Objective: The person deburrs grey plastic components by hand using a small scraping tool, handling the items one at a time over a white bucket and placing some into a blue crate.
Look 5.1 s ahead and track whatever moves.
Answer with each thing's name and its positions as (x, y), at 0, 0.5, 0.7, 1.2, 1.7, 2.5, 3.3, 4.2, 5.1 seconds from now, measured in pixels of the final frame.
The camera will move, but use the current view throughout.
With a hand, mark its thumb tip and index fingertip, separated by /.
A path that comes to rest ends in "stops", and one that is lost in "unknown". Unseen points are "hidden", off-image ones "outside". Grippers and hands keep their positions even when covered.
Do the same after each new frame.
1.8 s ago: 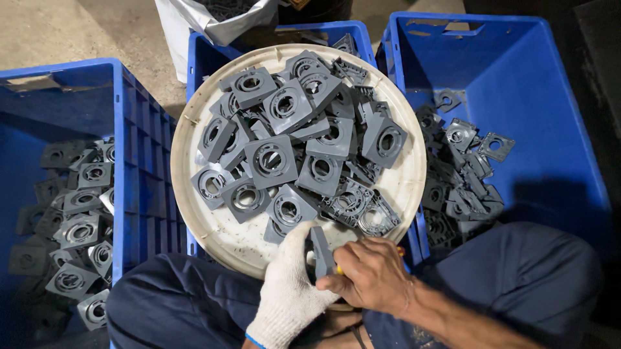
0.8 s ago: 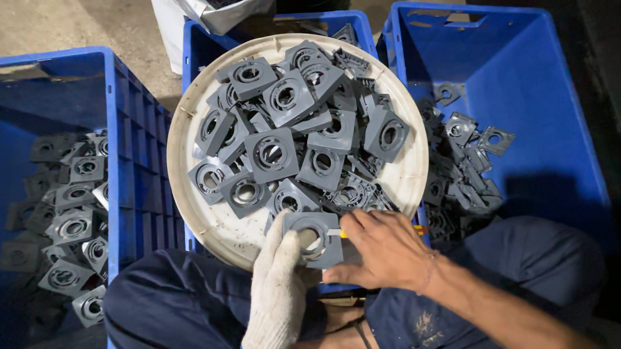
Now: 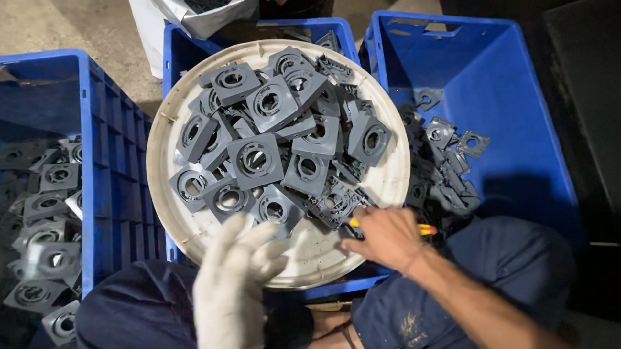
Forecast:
yellow-handled scraping knife: (361, 224) (361, 257) (352, 242) (338, 244) (341, 247) (329, 253) (329, 267) (352, 244) (333, 276)
grey square plastic part with round hole: (357, 221) (320, 261) (298, 262) (331, 279) (308, 260) (319, 263) (313, 259) (308, 267) (308, 274)
left hand: (236, 239)/(241, 217) (347, 287)/(297, 213) (335, 300)/(294, 213) (349, 309)/(318, 225) (342, 284)/(315, 223) (330, 287)/(306, 229) (328, 281)/(299, 224) (339, 304)/(307, 216) (339, 330)/(314, 233)
right hand: (348, 241)/(365, 220) (339, 271)/(344, 269) (340, 260)/(337, 232) (313, 270)/(342, 252) (335, 262)/(336, 237) (315, 291)/(342, 259) (310, 286)/(341, 267) (359, 248)/(348, 235) (340, 279)/(332, 267)

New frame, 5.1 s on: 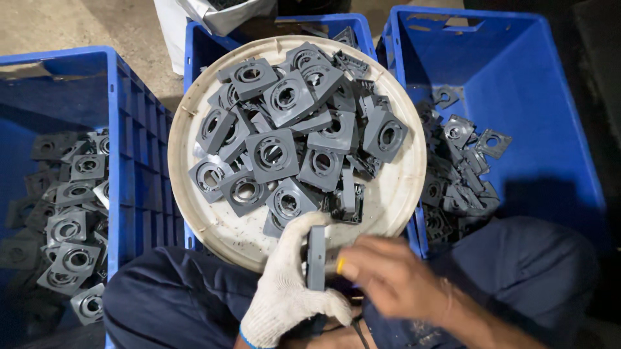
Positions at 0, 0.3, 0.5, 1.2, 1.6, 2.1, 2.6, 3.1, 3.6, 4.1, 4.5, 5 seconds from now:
yellow-handled scraping knife: (342, 265) (333, 260) (344, 268) (361, 232) (354, 262) (376, 190) (380, 241) (353, 236) (346, 239) (344, 237) (353, 258) (364, 263)
grey square plastic part with round hole: (316, 258) (316, 260) (328, 262) (322, 250) (320, 255) (74, 226) stops
grey square plastic part with round hole: (348, 190) (348, 190) (348, 190) (348, 190) (348, 190) (356, 186) (331, 256) (320, 259) (335, 254) (333, 247) (328, 242) (318, 254)
left hand: (346, 318)/(324, 224) (345, 322)/(328, 224) (355, 317)/(325, 221) (301, 234)/(306, 212) (300, 243)/(303, 218) (259, 242)/(246, 205) (357, 295)/(346, 218) (317, 255)/(303, 208) (351, 286)/(326, 215) (333, 273)/(321, 213) (341, 269)/(318, 209) (311, 262)/(307, 208)
right hand: (349, 268)/(340, 256) (339, 263)/(332, 251) (335, 301)/(346, 267) (356, 249)/(359, 224) (337, 293)/(365, 251) (354, 197)/(365, 188) (355, 255)/(346, 253) (349, 245)/(347, 231) (323, 292)/(351, 236) (324, 279)/(354, 242) (327, 273)/(346, 261) (354, 289)/(345, 238)

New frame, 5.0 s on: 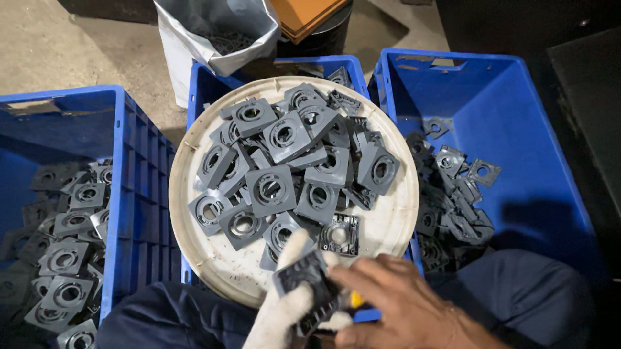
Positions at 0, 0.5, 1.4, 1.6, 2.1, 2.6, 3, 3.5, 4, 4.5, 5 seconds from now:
yellow-handled scraping knife: (356, 299) (341, 268) (342, 289) (338, 317) (341, 294) (370, 279) (349, 264) (362, 279) (339, 260) (360, 272) (360, 254)
grey square plastic part with round hole: (310, 291) (327, 294) (329, 299) (321, 295) (326, 303) (327, 284) (318, 282) (265, 274) (94, 194) stops
grey square plastic part with round hole: (339, 235) (339, 235) (339, 235) (339, 235) (339, 235) (339, 235) (339, 235) (339, 235) (334, 238) (321, 241) (341, 249)
left hand: (304, 298)/(300, 243) (359, 342)/(329, 253) (361, 347)/(323, 257) (358, 338)/(320, 249) outside/(327, 253) (340, 319)/(310, 240) (298, 264)/(302, 246) (259, 266)/(255, 239) (306, 265)/(293, 236) (341, 265)/(315, 206) (364, 284)/(331, 207)
right hand: (347, 325)/(337, 274) (347, 276)/(342, 265) (350, 300)/(341, 285) (347, 318)/(341, 302) (352, 303)/(339, 286) (350, 285)/(343, 287) (345, 283)/(346, 251) (343, 293)/(367, 275) (356, 267)/(346, 254) (343, 283)/(335, 260) (339, 280)/(350, 249)

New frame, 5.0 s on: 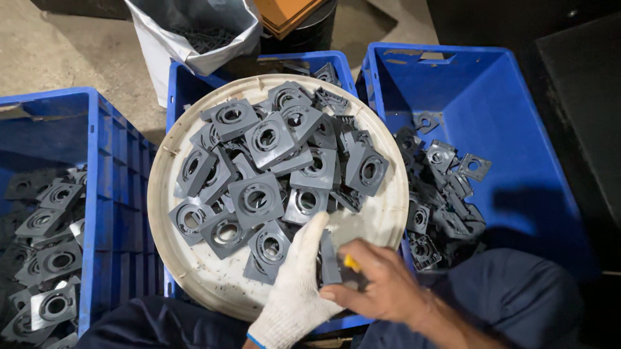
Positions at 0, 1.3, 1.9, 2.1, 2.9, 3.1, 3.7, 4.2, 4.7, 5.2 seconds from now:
yellow-handled scraping knife: (350, 262) (344, 259) (343, 256) (348, 278) (352, 245) (344, 242) (348, 255) (347, 279) (347, 268) (348, 259)
grey square plastic part with round hole: (328, 262) (331, 268) (330, 264) (329, 263) (320, 265) (331, 271) (322, 260) (326, 268) (326, 268) (322, 275)
left hand: (355, 293)/(319, 214) (349, 296)/(326, 234) (348, 291)/(324, 235) (349, 288)/(323, 233) (351, 305)/(328, 226) (358, 319)/(334, 232) (354, 315)/(321, 226) (357, 319)/(327, 230) (309, 249)/(313, 229) (308, 252)/(315, 239)
right hand: (329, 290)/(341, 256) (322, 302)/(351, 260) (323, 295)/(352, 257) (324, 292)/(352, 274) (358, 248)/(347, 236) (350, 245)/(345, 241) (357, 262)/(347, 251) (348, 288)/(345, 275) (345, 248)/(351, 253) (340, 308)/(355, 254)

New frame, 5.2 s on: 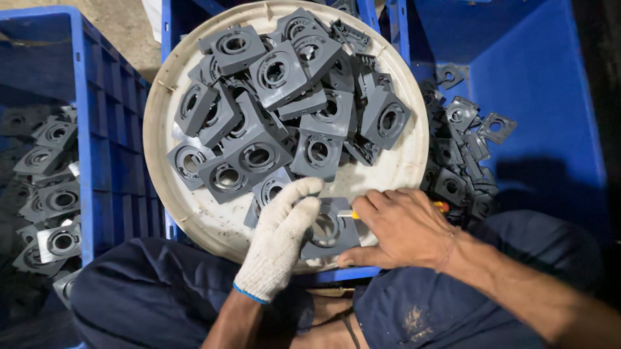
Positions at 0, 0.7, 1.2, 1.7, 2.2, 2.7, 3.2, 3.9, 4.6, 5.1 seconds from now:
yellow-handled scraping knife: (355, 214) (366, 236) (367, 210) (394, 222) (378, 205) (345, 218) (348, 215) (376, 253) (344, 203) (329, 246)
grey square plastic part with round hole: (327, 229) (300, 214) (33, 160) stops
grey square plastic part with round hole: (258, 157) (258, 157) (263, 149) (327, 209) (320, 214) (335, 226) (338, 224) (324, 217) (326, 226) (315, 217)
left hand: (314, 204)/(322, 191) (272, 200)/(286, 192) (266, 162)/(249, 132) (314, 217)/(301, 182) (353, 250)/(323, 175) (342, 245)/(331, 186) (346, 246)/(329, 182) (325, 226)/(308, 168) (356, 275)/(332, 188) (355, 277)/(324, 182)
right hand: (344, 263)/(364, 209) (345, 247)/(367, 230) (345, 213)/(356, 204) (356, 224)/(359, 212) (364, 219)/(365, 191) (321, 260)/(356, 219) (328, 257)/(358, 214) (346, 251)/(354, 224) (355, 212)/(345, 202) (348, 246)/(334, 230)

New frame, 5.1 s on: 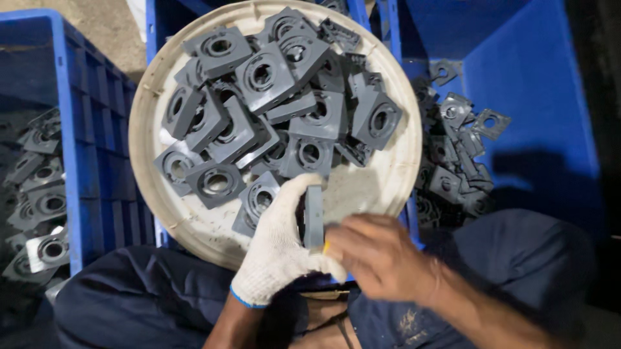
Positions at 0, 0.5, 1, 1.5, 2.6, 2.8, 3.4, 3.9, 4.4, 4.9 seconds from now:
yellow-handled scraping knife: (327, 247) (334, 253) (345, 231) (354, 212) (360, 220) (353, 235) (345, 205) (344, 203) (346, 202) (349, 205)
grey square plastic part with round hole: (313, 217) (321, 224) (330, 219) (325, 219) (51, 261) stops
grey square plastic part with round hole: (263, 199) (263, 199) (263, 199) (263, 199) (332, 216) (314, 218) (334, 216) (332, 216) (334, 213) (328, 206)
left hand: (353, 279)/(322, 182) (350, 287)/(323, 185) (303, 205)/(307, 179) (305, 204)/(309, 181) (346, 251)/(320, 179) (352, 287)/(301, 166) (344, 244)/(328, 177) (346, 243)/(328, 177) (344, 234)/(327, 176) (335, 229)/(322, 170)
right hand: (346, 247)/(332, 231) (339, 253)/(335, 241) (366, 196)/(358, 193) (337, 257)/(364, 209) (327, 229)/(329, 221) (328, 243)/(333, 228) (322, 249)/(354, 202) (320, 243)/(352, 197) (322, 239)/(354, 202) (324, 229)/(353, 204)

